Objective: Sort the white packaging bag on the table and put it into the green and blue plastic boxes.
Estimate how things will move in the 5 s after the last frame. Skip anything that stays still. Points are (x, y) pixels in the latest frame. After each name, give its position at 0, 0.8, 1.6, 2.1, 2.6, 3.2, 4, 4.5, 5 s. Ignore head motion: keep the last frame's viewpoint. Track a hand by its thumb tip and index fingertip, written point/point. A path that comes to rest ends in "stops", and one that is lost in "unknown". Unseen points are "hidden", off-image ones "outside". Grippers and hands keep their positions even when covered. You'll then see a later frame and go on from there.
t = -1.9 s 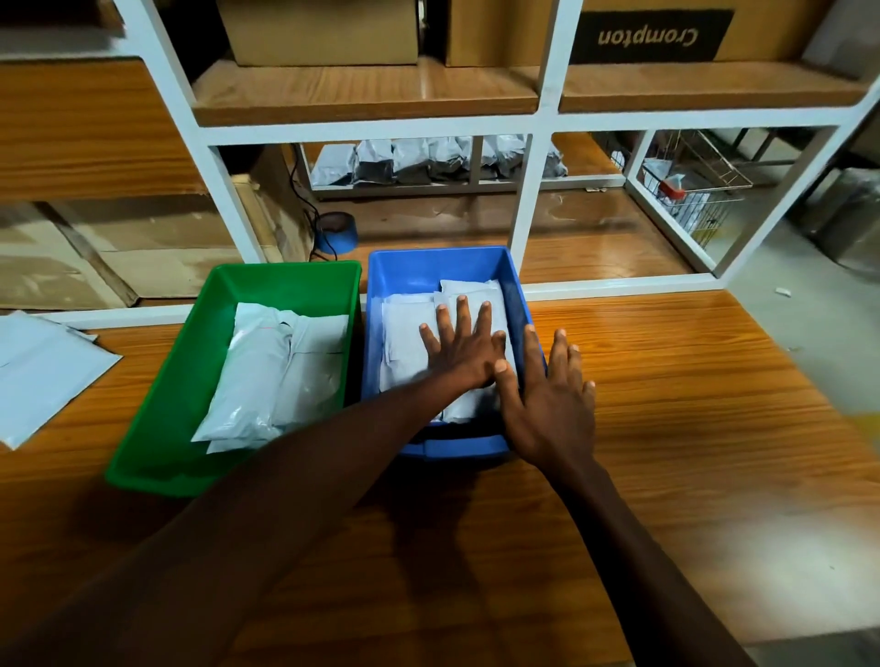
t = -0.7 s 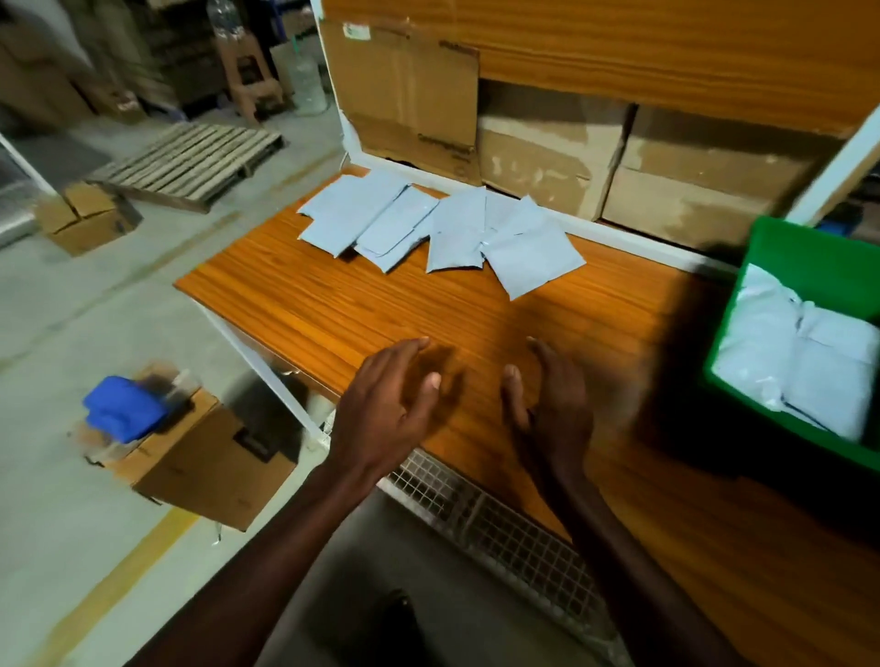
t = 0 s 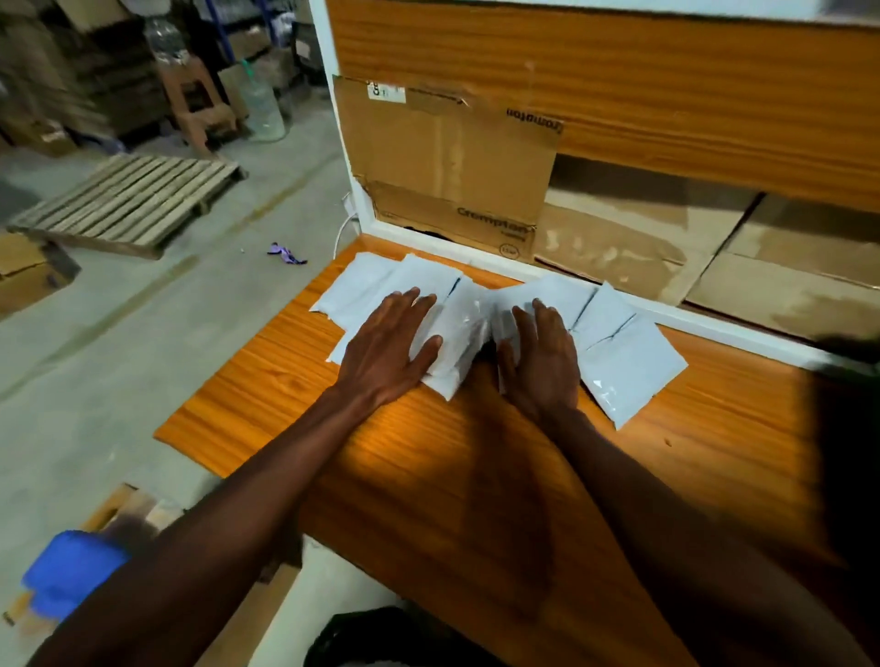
long white packaging bag: (401, 305) (405, 318) (664, 469) outside outside outside outside outside outside
small white packaging bag: (529, 316) (533, 335) (852, 605) outside outside outside outside stops
left hand: (439, 335)/(430, 294) (426, 329)/(427, 294) (723, 527)/(735, 457) outside outside outside outside outside (506, 640)/(489, 576)
right hand: (503, 339)/(518, 313) (493, 341)/(514, 309) (786, 607)/(862, 579) outside outside outside outside outside (604, 604)/(624, 532)

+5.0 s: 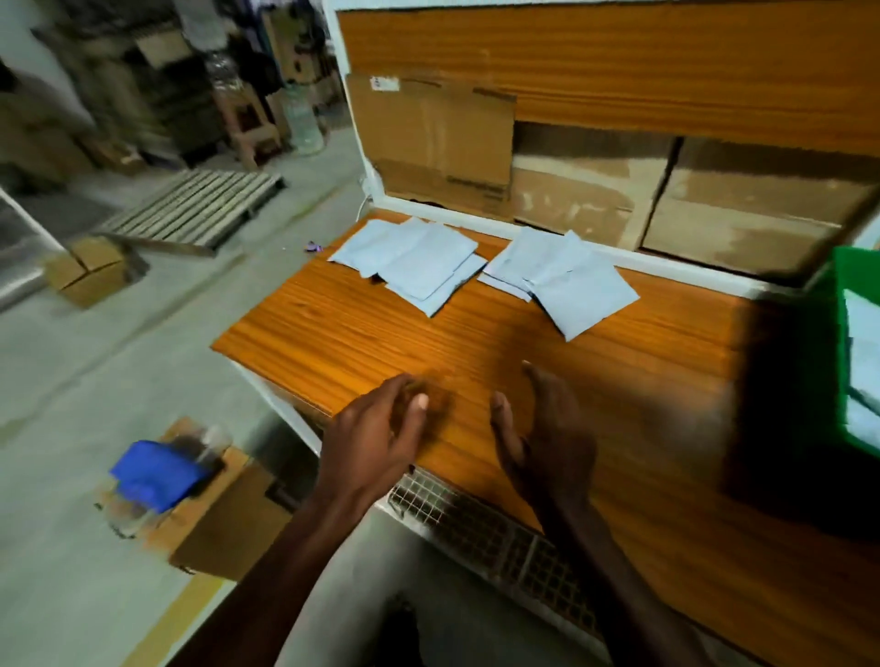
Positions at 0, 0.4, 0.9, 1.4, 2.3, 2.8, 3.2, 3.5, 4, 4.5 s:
white packaging bag: (395, 245) (395, 245) (399, 240) (399, 242) (609, 388) outside outside outside outside outside
white packaging bag: (432, 260) (432, 260) (430, 254) (429, 253) (688, 505) outside outside outside outside outside
left hand: (422, 397)/(421, 375) (331, 298)/(334, 284) (390, 241)/(397, 224) (392, 245)/(401, 225) (605, 407)/(640, 358) outside outside outside outside outside
right hand: (496, 392)/(523, 360) (380, 295)/(415, 274) (402, 250)/(433, 235) (401, 250)/(430, 238) (643, 493)/(717, 483) outside outside outside outside outside

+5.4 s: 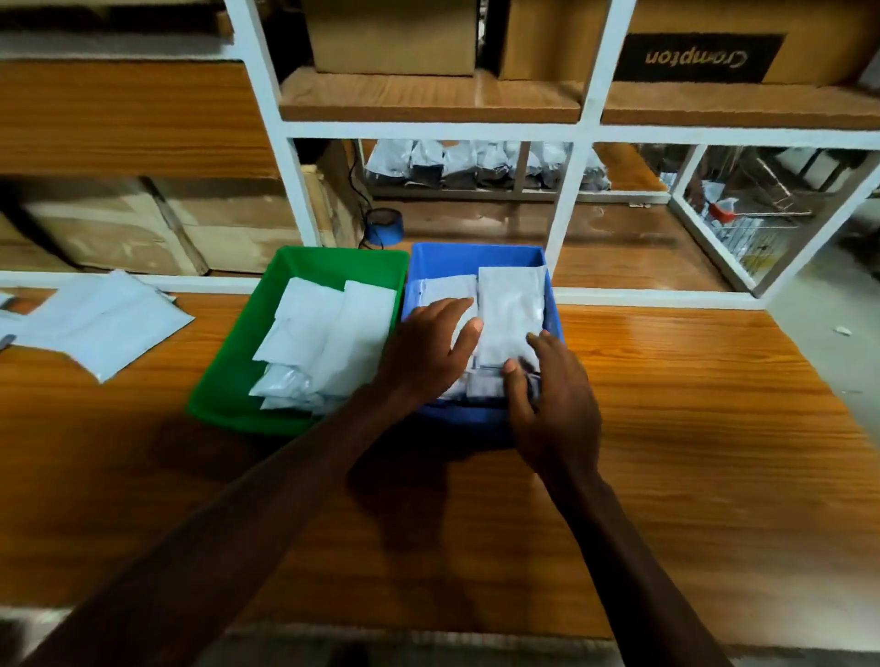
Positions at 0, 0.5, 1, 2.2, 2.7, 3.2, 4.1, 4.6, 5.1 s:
white packaging bag: outside outside outside outside outside (53, 419) (376, 308) (347, 300) (411, 299)
white packaging bag: outside outside outside outside outside (6, 535) (458, 324) (442, 320) (447, 310)
left hand: (476, 320)/(468, 305) outside outside outside outside outside/(24, 396) (372, 307)/(375, 277) (362, 289)/(344, 265) (420, 288)/(413, 266)
right hand: (512, 361)/(529, 339) (64, 490)/(105, 453) outside outside outside outside/(29, 471) (433, 326)/(462, 281) (420, 301)/(434, 282) (475, 295)/(497, 272)

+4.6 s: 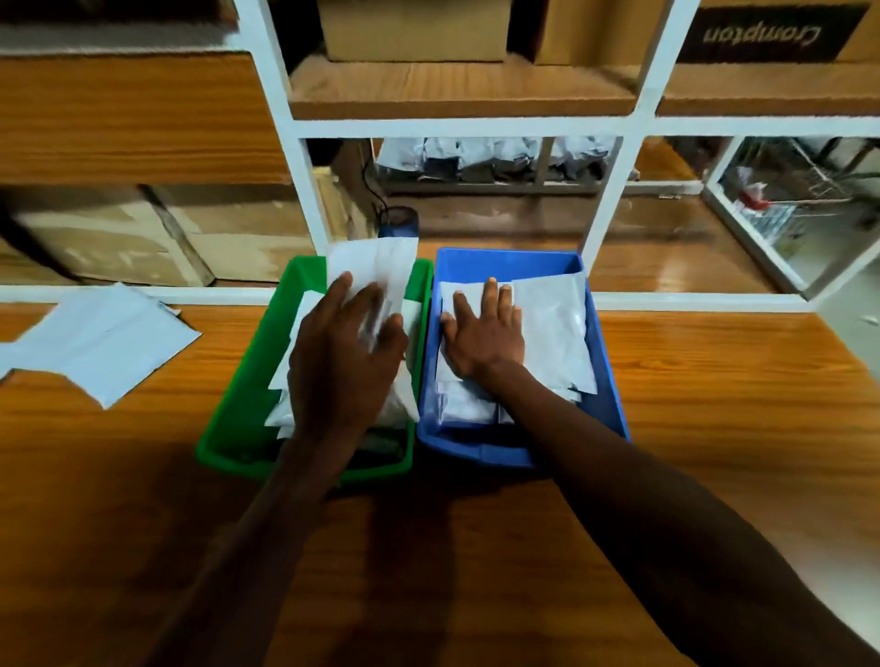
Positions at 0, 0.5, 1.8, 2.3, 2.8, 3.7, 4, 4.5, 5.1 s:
white packaging bag: (371, 323) (439, 317) (544, 321) stops
left hand: (393, 318)/(370, 288) (457, 313)/(445, 285) (556, 338)/(541, 310) unknown
right hand: (447, 317)/(460, 293) (515, 316)/(536, 287) (598, 394)/(607, 368) unknown

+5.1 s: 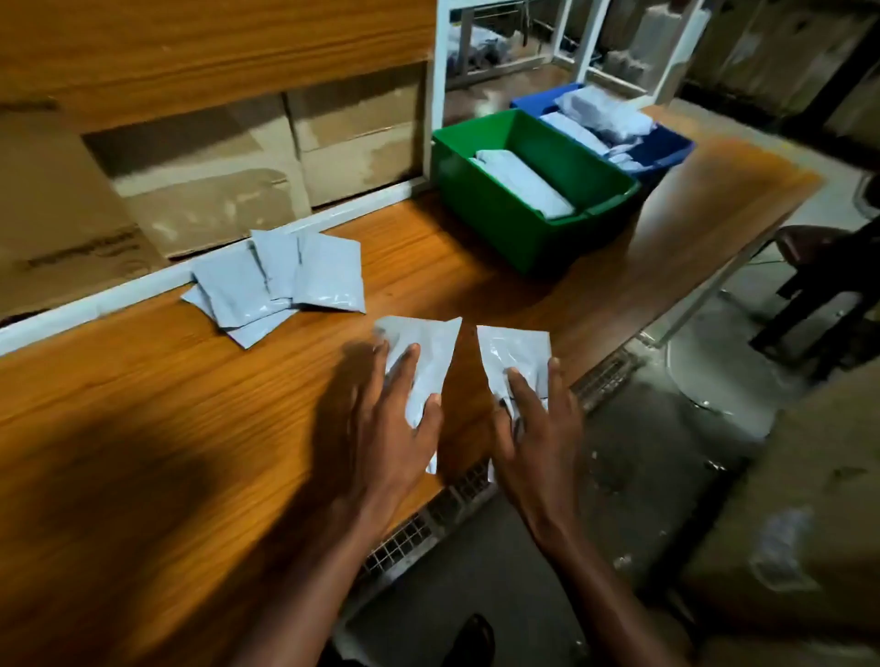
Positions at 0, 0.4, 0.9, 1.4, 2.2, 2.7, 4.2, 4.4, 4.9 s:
white packaging bag: (413, 382) (596, 313) (596, 182) (492, 148) (490, 143) (478, 179) (488, 166) stops
small white packaging bag: (516, 389) (688, 345) (674, 184) (562, 136) (523, 176) (529, 170) stops
left hand: (436, 398)/(414, 347) (642, 323)/(626, 271) (647, 172)/(625, 137) (566, 116)/(528, 93) (531, 130)/(499, 105) (507, 162)/(478, 144) (460, 345)/(411, 320) (365, 314)/(321, 294) (302, 236)/(291, 223)
right hand: (498, 410)/(507, 373) (690, 355)/(698, 324) (687, 189)/(688, 165) (572, 141)/(560, 120) (514, 158)/(511, 147) (574, 158)/(564, 153) (468, 320)/(456, 290) (383, 303)/(380, 273) (316, 265)/(325, 242)

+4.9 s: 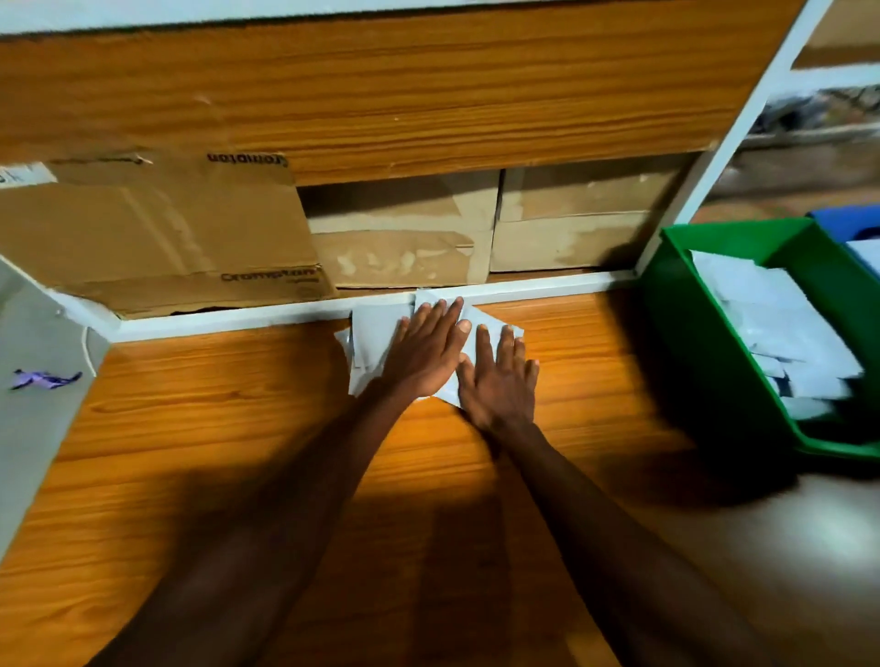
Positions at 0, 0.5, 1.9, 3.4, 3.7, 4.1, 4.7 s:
white packaging bag: (433, 330) (446, 337) outside outside outside outside outside
white packaging bag: (481, 358) (511, 369) outside outside stops
left hand: (462, 325)/(459, 300) (476, 337)/(466, 302) outside outside outside outside outside
right hand: (465, 356)/(486, 328) (485, 358)/(498, 324) outside outside outside outside outside

